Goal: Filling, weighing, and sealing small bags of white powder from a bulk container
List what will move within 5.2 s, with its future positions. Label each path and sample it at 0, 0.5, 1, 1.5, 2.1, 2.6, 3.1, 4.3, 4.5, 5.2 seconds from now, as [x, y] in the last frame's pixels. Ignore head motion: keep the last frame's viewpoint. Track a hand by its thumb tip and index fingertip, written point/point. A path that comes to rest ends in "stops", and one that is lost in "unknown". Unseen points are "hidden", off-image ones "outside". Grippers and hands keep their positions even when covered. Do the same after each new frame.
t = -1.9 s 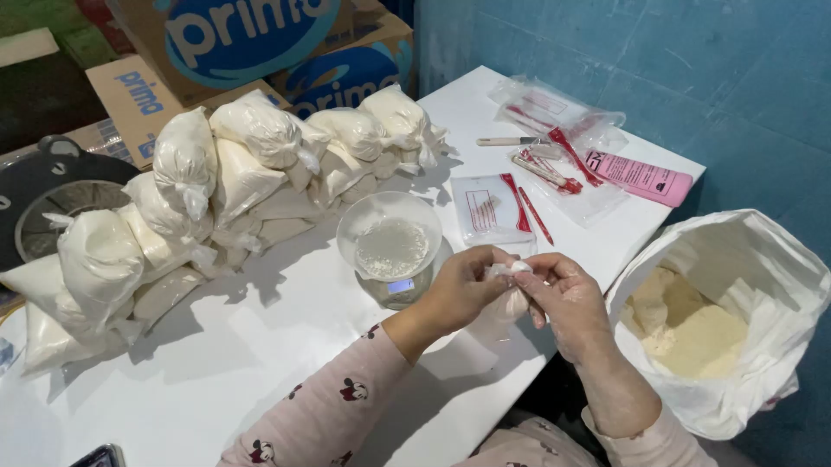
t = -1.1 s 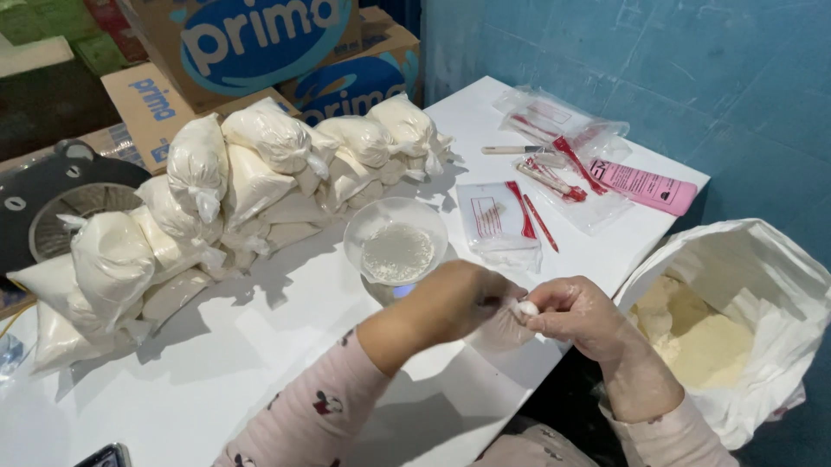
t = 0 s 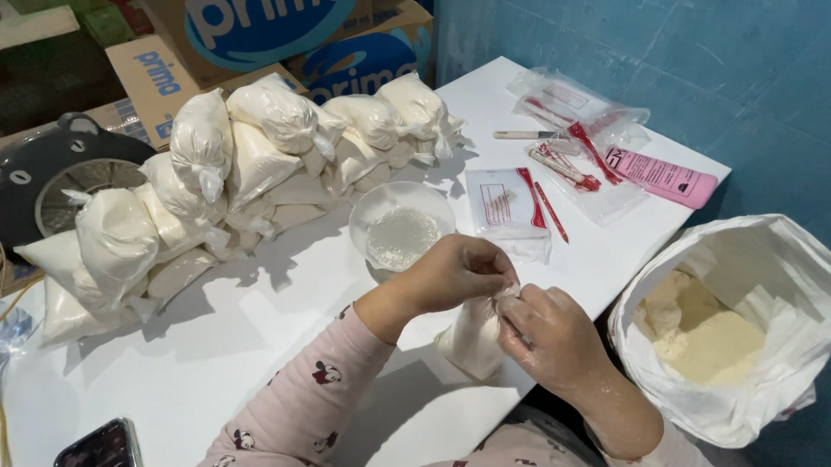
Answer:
small knotted bag of white powder: [475, 337] [490, 322] [494, 324] [492, 323] [501, 326] [504, 328] [490, 330] [500, 317] [505, 325] [494, 332]
left hand: [503, 284]/[511, 282] [505, 286]/[520, 269] [519, 270]/[517, 260] [508, 274]/[512, 270] [518, 291]/[516, 273] [514, 275]/[511, 263] [515, 291]/[525, 261] [520, 275]/[515, 228] [530, 277]/[526, 235] [508, 281]/[497, 231]
right hand: [503, 327]/[502, 306] [519, 309]/[521, 293] [520, 308]/[521, 294] [525, 302]/[521, 290] [526, 290]/[523, 280] [522, 286]/[528, 280] [520, 290]/[522, 281] [527, 281]/[528, 274] [526, 279]/[530, 270] [520, 296]/[524, 282]

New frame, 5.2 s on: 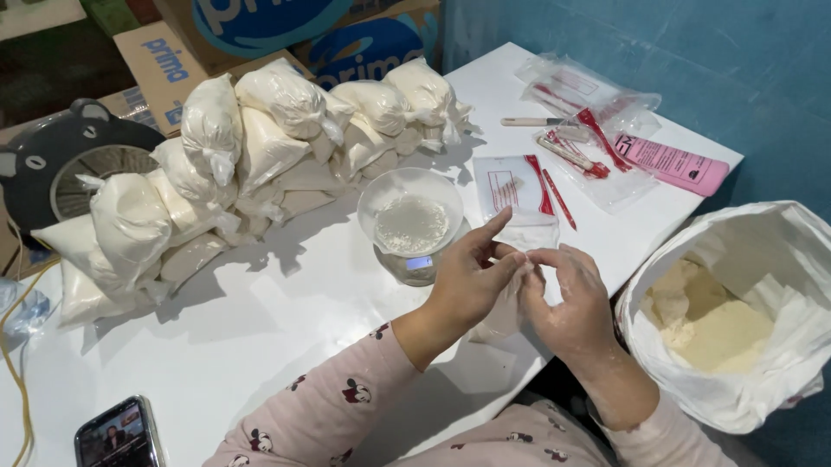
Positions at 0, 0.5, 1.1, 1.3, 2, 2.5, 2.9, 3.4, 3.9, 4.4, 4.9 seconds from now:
small knotted bag of white powder: [504, 309] [503, 311] [515, 307] [518, 300] [528, 302] [533, 289] [520, 263] [530, 229] [456, 179] [393, 209] [386, 211]
left hand: [519, 259]/[508, 211] [521, 258]/[519, 234] [519, 268]/[518, 257] [524, 280]/[525, 258] [532, 291]/[530, 273] [540, 289]/[542, 268] [530, 295]/[516, 255] [538, 287]/[522, 248] [453, 207]/[437, 212] [370, 178]/[344, 182] [369, 179]/[342, 180]
right hand: [530, 274]/[535, 259] [530, 275]/[533, 262] [537, 276]/[544, 267] [537, 281]/[545, 278] [562, 271]/[567, 291] [588, 271]/[594, 292] [533, 256]/[542, 223] [545, 243]/[554, 200] [474, 185]/[469, 173] [447, 186]/[457, 163] [479, 220]/[487, 196]

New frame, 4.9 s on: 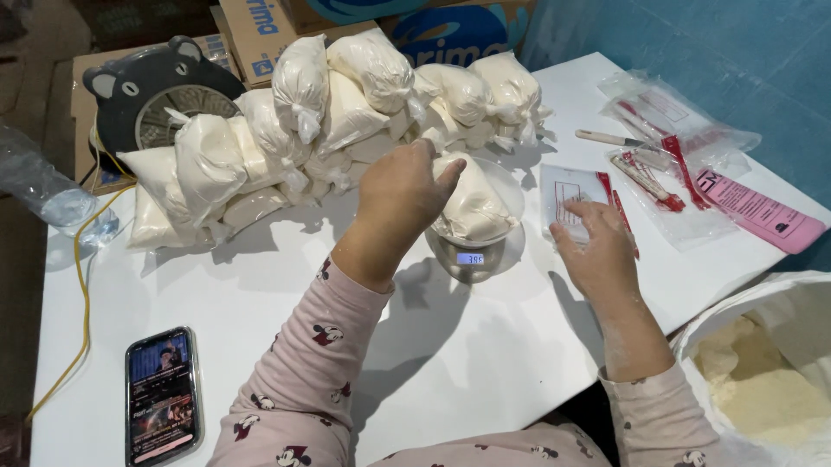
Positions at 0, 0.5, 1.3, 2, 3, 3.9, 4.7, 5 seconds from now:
small knotted bag of white powder: [470, 201] [475, 205] [477, 207] [475, 209] [466, 185] [584, 285] [571, 296] [558, 301]
red pen: [626, 224] [626, 224] [626, 224] [626, 224] [626, 224] [628, 203] [657, 210] [636, 279]
left hand: [462, 166]/[432, 162] [469, 172]/[439, 167] [475, 176]/[445, 169] [473, 176]/[443, 168] [474, 176]/[442, 170] [572, 316]/[575, 253] [555, 276]/[560, 265] [541, 262]/[552, 256]
right hand: [556, 229]/[568, 207] [522, 251]/[517, 233] [503, 260]/[501, 235] [509, 230]/[517, 207] [462, 212]/[491, 133] [629, 213]/[635, 207] [650, 225]/[655, 232] [600, 264]/[588, 254]

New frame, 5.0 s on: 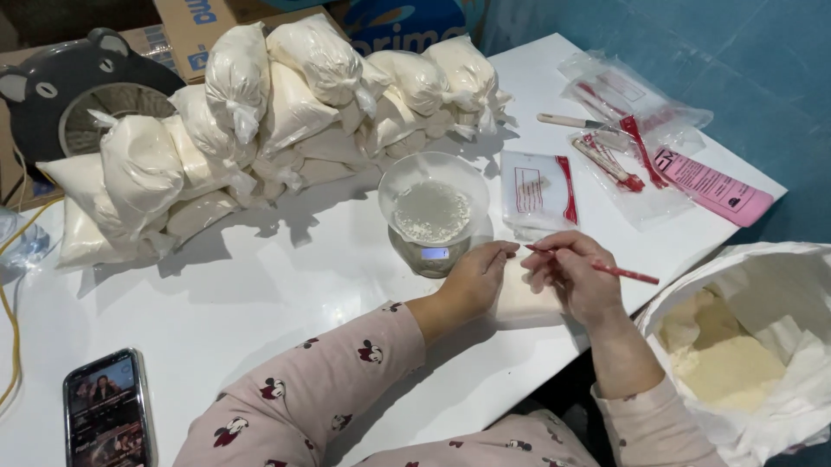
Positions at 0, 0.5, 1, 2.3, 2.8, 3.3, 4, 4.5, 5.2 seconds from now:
small knotted bag of white powder: [522, 293] [525, 289] [522, 289] [525, 290] [541, 287] [544, 296] [445, 311] outside [23, 165]
red pen: [597, 266] [589, 271] [585, 273] [594, 278] [650, 255] [586, 204] [582, 222] stops
left hand: [502, 255]/[514, 248] [514, 261]/[520, 252] [515, 266]/[519, 253] [518, 269]/[520, 254] [532, 288]/[520, 254] [525, 325]/[528, 262] [449, 307]/[483, 214] [53, 151]/outside [113, 186]/[36, 137]
right hand: [561, 254]/[548, 245] [529, 256]/[540, 278] [532, 256]/[544, 283] [546, 255]/[544, 278] [601, 224]/[590, 245] [590, 220]/[611, 238] [508, 302]/[478, 252] [104, 139]/[119, 122] [176, 180]/[203, 152]

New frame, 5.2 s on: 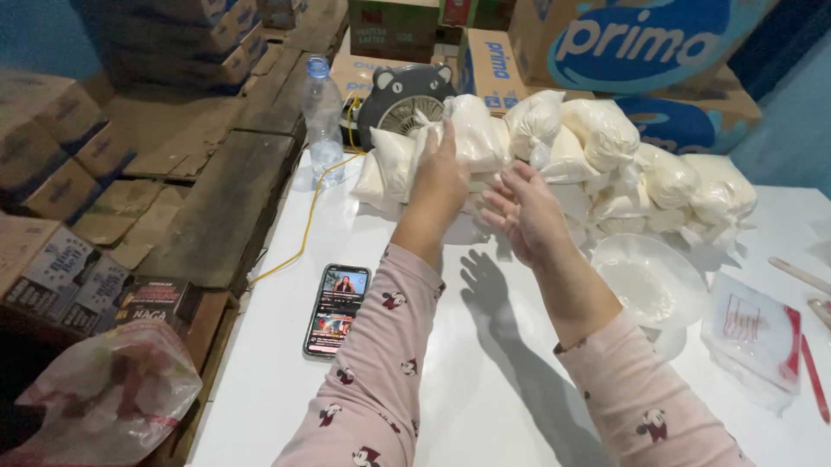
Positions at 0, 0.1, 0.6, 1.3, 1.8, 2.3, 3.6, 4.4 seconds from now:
small knotted bag of white powder: [470, 134] [477, 137] [489, 181] [442, 225] [475, 230] [485, 210] [441, 230] [441, 230]
small knotted bag of white powder: [423, 156] [423, 156] [423, 156] [413, 183] [412, 182] [410, 142] [420, 173] [420, 173]
left hand: [464, 162]/[445, 119] [486, 166]/[459, 113] [575, 210]/[567, 146] [415, 180]/[399, 162] [435, 204]/[387, 177] [422, 149]/[387, 123] [667, 235]/[650, 196] [739, 383]/[748, 358]
right hand: [508, 175]/[516, 163] [536, 202]/[532, 187] [707, 293]/[688, 273] [460, 270]/[486, 221] [467, 252]/[486, 230] [479, 233]/[488, 217] [622, 274]/[637, 240] [775, 365]/[784, 349]

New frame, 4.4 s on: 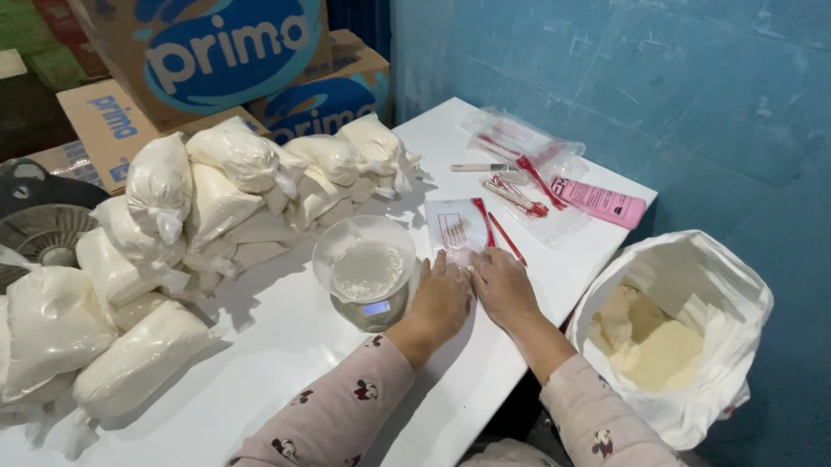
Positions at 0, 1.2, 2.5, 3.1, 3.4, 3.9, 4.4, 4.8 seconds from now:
flat pack of clear plastic bags with red print: [458, 231] [458, 231] [458, 231] [458, 231] [458, 231] [457, 237] [465, 274] [465, 272]
right hand: [473, 273]/[471, 257] [463, 263]/[464, 244] [466, 260]/[472, 259] [464, 262]/[463, 256] [461, 259]/[465, 258] [468, 261]/[470, 260] [486, 308]/[488, 295] [483, 317]/[477, 299]

